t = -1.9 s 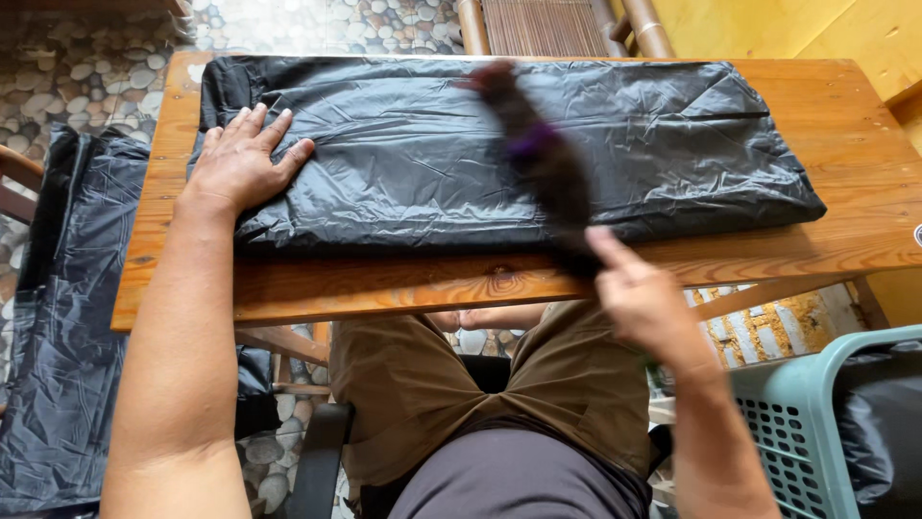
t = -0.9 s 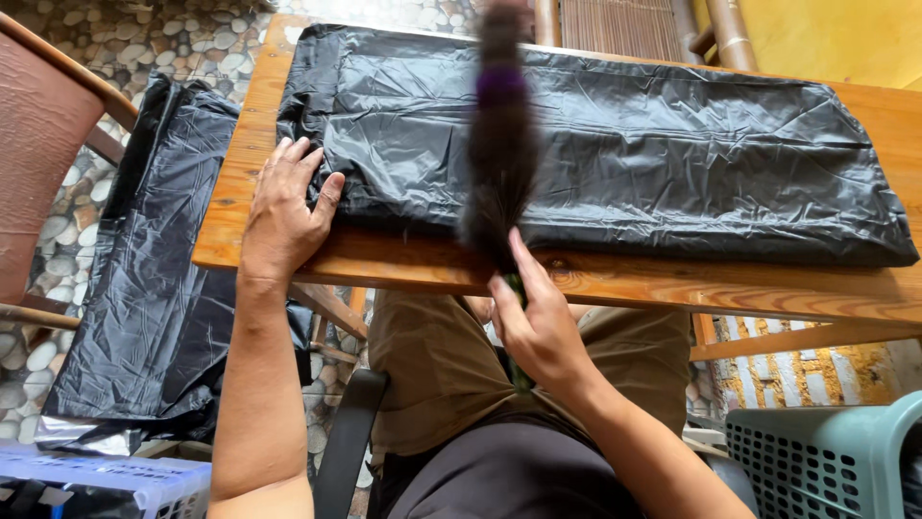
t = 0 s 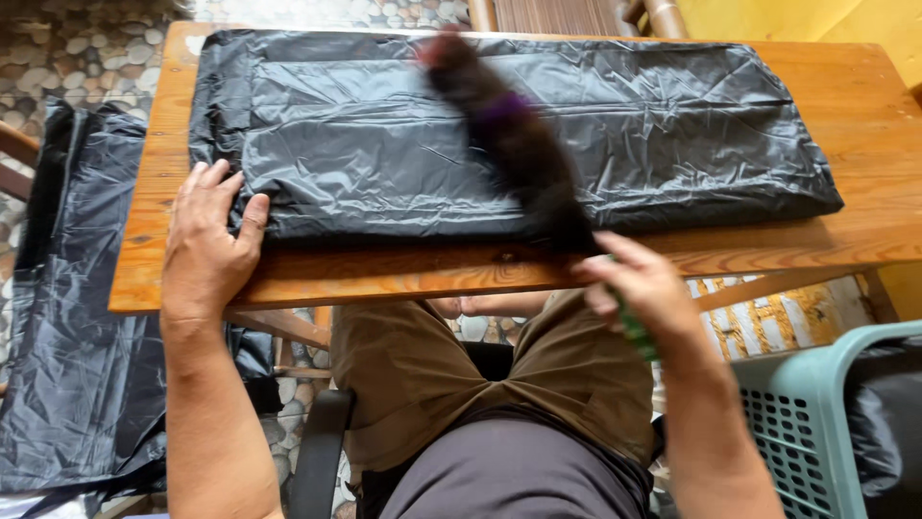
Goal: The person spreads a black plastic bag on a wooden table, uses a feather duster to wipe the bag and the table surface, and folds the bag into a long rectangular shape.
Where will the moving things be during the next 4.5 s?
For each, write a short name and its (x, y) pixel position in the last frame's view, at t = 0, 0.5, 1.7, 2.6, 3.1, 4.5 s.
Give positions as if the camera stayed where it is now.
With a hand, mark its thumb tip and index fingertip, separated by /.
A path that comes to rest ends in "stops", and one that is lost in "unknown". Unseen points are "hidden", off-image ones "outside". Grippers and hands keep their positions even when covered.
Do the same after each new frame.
black plastic bag: (487, 150) (487, 150) (487, 150) (487, 150) (487, 150) (522, 166)
feather duster with green handle: (540, 180) (720, 175) (917, 161) (903, 175) (885, 156) (842, 145)
left hand: (264, 210)/(243, 186) (264, 211)/(244, 186) (264, 218)/(240, 181) (273, 261)/(304, 203) (283, 251)/(311, 207) (222, 288)/(175, 197)
right hand: (593, 274)/(600, 239) (654, 280)/(653, 244) (880, 236)/(890, 196) (870, 258)/(872, 190) (837, 236)/(855, 163) (672, 224)/(630, 199)

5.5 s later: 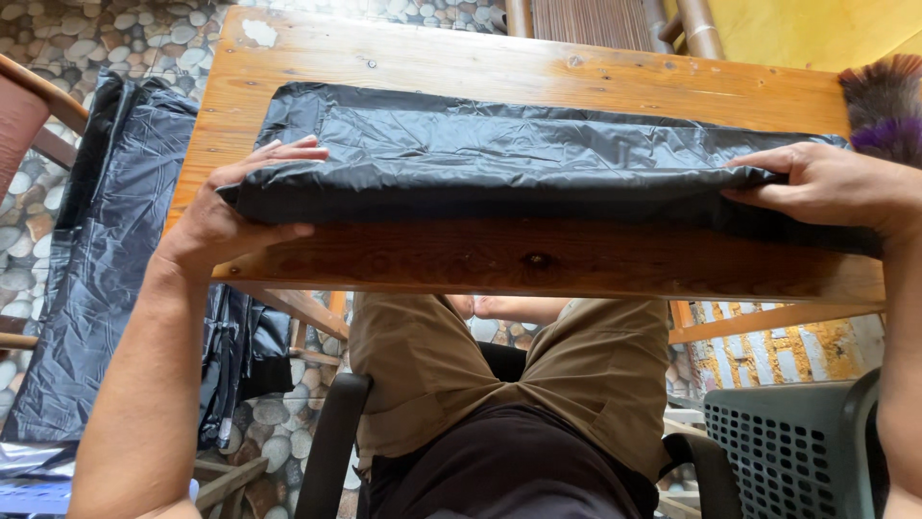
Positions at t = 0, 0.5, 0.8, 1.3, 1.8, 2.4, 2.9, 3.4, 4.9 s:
black plastic bag: (547, 161) (552, 150) (553, 151) (547, 136) (555, 139) (563, 141) (556, 140) (537, 147) (528, 149)
left hand: (313, 236)/(317, 167) (304, 197)/(301, 155) (285, 261)/(318, 192) (215, 139)/(224, 114) (351, 110)/(300, 128) (340, 95)/(330, 79) (353, 109)/(350, 113) (332, 209)/(341, 212) (391, 271)/(369, 204)
right hand: (734, 204)/(723, 188) (729, 211)/(708, 188) (714, 223)/(676, 186) (666, 242)/(639, 190) (639, 230)/(639, 189) (626, 248)/(640, 191) (653, 162)/(726, 58) (687, 162)/(654, 139) (729, 208)/(713, 187)

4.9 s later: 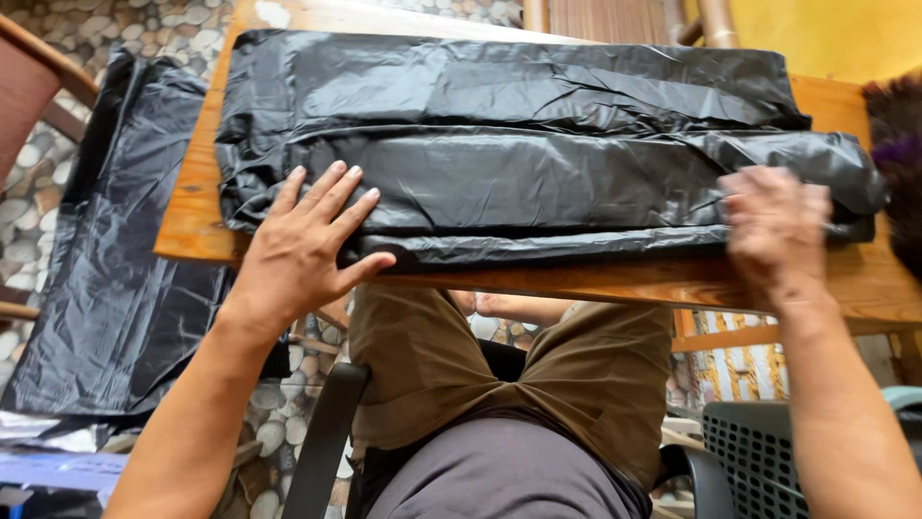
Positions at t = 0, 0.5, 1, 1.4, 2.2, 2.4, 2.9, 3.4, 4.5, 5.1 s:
black plastic bag: (540, 150) (511, 140) (511, 140) (511, 140) (511, 140) (511, 140) (511, 140) (498, 145) (452, 137) (459, 132)
feather duster with green handle: (905, 195) (830, 173) (772, 157) (343, 294) (709, 191) (592, 216) (906, 177) hidden hidden hidden
left hand: (395, 267)/(376, 198) (372, 232)/(355, 192) (374, 229)/(339, 180) (349, 227)/(341, 179) (369, 229)/(347, 182) (368, 230)/(346, 182) (362, 231)/(338, 183) (233, 197)/(221, 182) (219, 160)/(217, 164) (254, 168)/(241, 160)

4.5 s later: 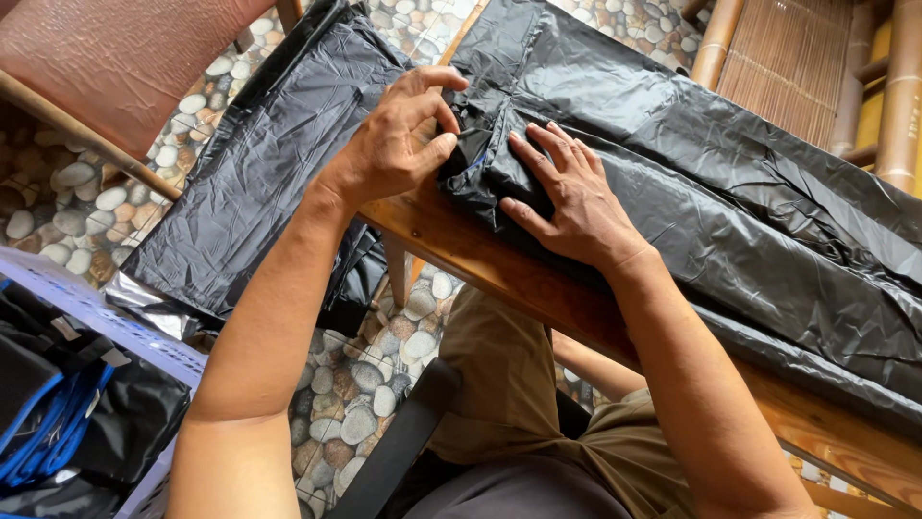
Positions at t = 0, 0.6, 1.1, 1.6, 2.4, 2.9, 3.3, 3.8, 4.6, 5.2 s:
black plastic bag: (684, 209) (688, 205) (670, 194) (704, 210) (665, 205) (667, 221) (688, 233) (694, 240) (672, 232) (653, 225)
left hand: (452, 146)/(448, 149) (470, 161)/(461, 149) (455, 141)/(421, 150) (499, 167)/(486, 114) (566, 169)/(557, 118) (627, 123)/(614, 71) (633, 126)/(618, 110) (630, 124)/(619, 125) (821, 274)/(827, 242) (848, 355)/(857, 305)
right hand: (507, 215)/(510, 146) (518, 143)/(508, 119) (483, 144)/(468, 126) (567, 138)/(577, 103) (884, 243)/(902, 230) outside outside outside outside outside

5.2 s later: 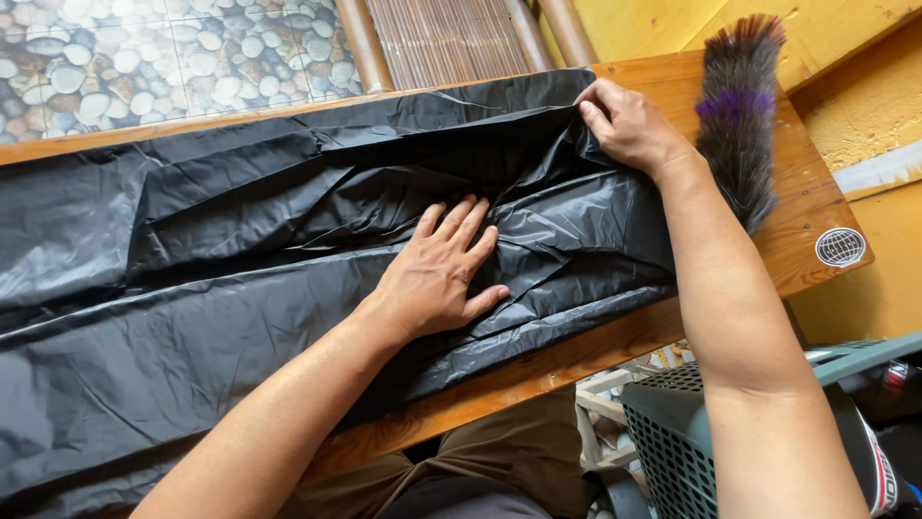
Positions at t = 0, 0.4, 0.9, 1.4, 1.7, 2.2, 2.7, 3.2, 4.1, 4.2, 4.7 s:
black plastic bag: (324, 262) (303, 276) (285, 285) (289, 282) (291, 280) (293, 281) (295, 279) (292, 270) (307, 276) (303, 279) (338, 265)
left hand: (510, 302)/(495, 242) (510, 302)/(496, 240) (511, 303)/(499, 240) (510, 304)/(498, 239) (510, 305)/(498, 240) (509, 306)/(497, 240) (510, 305)/(498, 238) (500, 301)/(493, 284) (511, 304)/(500, 236) (512, 304)/(501, 237) (507, 255)/(499, 222)
right hand: (586, 116)/(586, 119) (536, 148)/(539, 149) (521, 107)/(523, 104) (515, 104)/(501, 102) (463, 119)/(481, 121) (407, 122)/(436, 118) (360, 113)/(385, 116) (260, 162)/(269, 146) (551, 122)/(558, 124) (579, 142)/(583, 144) (524, 248)/(548, 206)

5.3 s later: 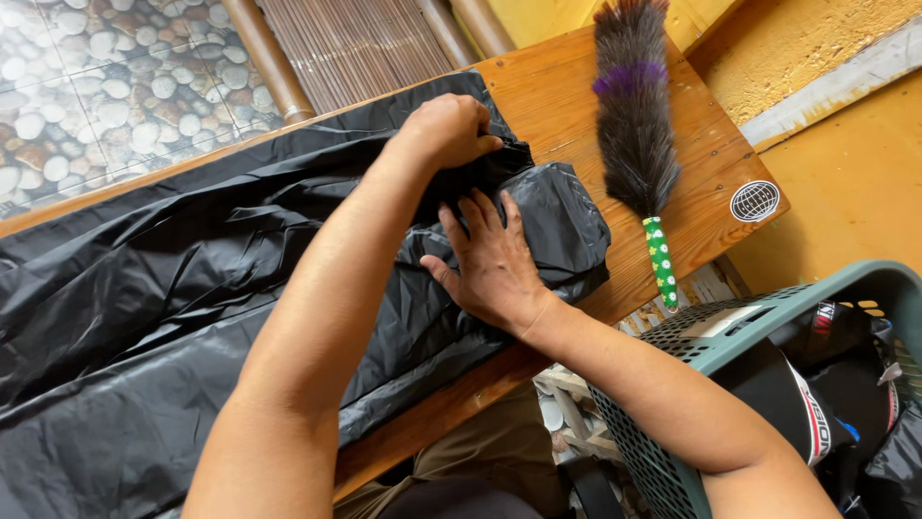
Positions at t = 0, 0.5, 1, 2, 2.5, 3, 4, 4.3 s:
black plastic bag: (259, 303) (259, 290) (297, 288) (313, 292) (267, 300) (257, 305) (199, 347) (159, 364)
left hand: (505, 152)/(480, 148) (505, 132)/(457, 126) (440, 121)/(411, 125) (446, 127)/(396, 128) (400, 109)/(382, 84) (313, 230)/(320, 182) (215, 318)/(190, 254) (161, 345)/(110, 263)
right hand: (426, 267)/(444, 215) (428, 269)/(447, 208) (428, 272)/(444, 213) (424, 202)/(434, 153) (425, 209)/(434, 159) (422, 212)/(432, 164) (429, 202)/(439, 157) (429, 201)/(442, 136)

